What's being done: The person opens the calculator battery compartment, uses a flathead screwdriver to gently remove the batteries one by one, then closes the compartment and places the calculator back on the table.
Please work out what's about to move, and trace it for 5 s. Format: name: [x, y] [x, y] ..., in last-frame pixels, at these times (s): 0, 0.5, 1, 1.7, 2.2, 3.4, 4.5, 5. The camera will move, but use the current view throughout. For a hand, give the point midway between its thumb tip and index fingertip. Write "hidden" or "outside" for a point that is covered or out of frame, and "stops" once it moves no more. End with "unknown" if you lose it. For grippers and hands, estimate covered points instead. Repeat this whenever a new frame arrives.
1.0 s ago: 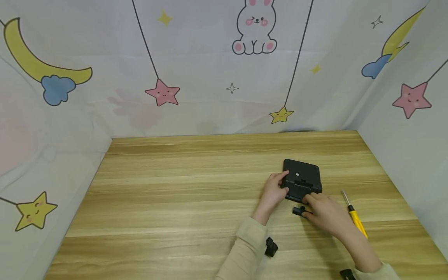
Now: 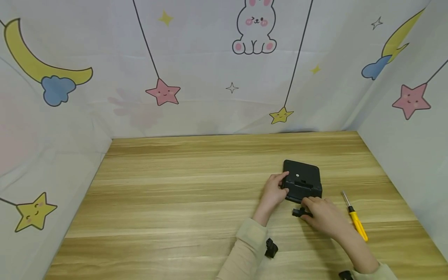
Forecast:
small black battery cover: [299, 212] [299, 213] [298, 214] [303, 209] [307, 205] [307, 191] [302, 184] [300, 182]
right hand: [296, 213] [295, 213] [296, 211] [299, 205] [303, 201] [306, 186] [301, 181] [300, 179]

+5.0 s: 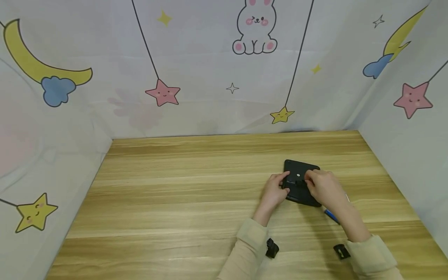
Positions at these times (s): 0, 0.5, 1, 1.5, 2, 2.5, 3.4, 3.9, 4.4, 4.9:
right hand: [300, 180] [300, 180] [299, 180] [298, 182] [299, 184] [298, 183] [305, 182] [313, 184] stops

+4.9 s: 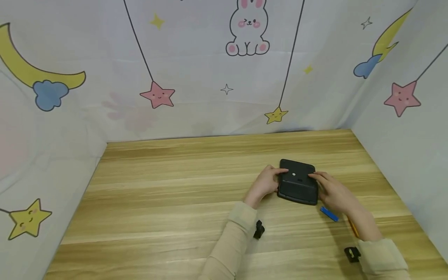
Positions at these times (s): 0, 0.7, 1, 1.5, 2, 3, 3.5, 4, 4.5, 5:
black desktop calculator: [298, 182] [298, 182] [300, 181] [299, 182] [301, 182] [307, 179] [306, 177] [305, 180] [303, 178] [303, 177]
left hand: [276, 177] [276, 175] [278, 174] [276, 175] [277, 173] [279, 171] [280, 171] stops
right hand: [308, 182] [310, 181] [311, 181] [311, 183] [311, 182] [318, 178] [317, 177] [318, 181] [316, 178] [316, 173]

